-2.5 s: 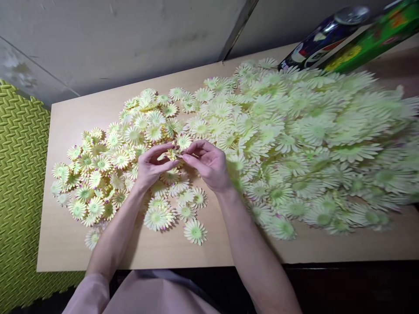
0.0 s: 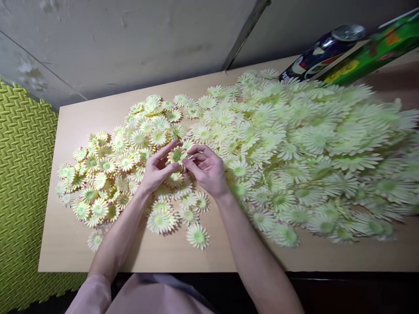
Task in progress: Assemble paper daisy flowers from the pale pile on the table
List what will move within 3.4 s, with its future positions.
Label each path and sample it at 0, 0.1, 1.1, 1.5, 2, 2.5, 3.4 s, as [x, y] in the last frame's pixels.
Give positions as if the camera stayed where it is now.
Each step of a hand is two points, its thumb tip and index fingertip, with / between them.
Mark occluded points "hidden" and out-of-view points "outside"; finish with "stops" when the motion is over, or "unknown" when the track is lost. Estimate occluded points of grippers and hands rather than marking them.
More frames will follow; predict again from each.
pale paper daisy with green center: [178, 156] [177, 157] [248, 176] stops
left hand: [182, 166]/[179, 142] [180, 163]/[178, 144] [165, 150]/[175, 142] [178, 161]/[186, 152] [178, 161]/[182, 152] [179, 160]/[183, 154] [183, 165]/[183, 152]
right hand: [181, 163]/[187, 155] [180, 163]/[185, 155] [219, 144]/[211, 159] [186, 157]/[183, 167] [185, 160]/[184, 165] [176, 173]/[179, 166] [189, 162]/[187, 163]

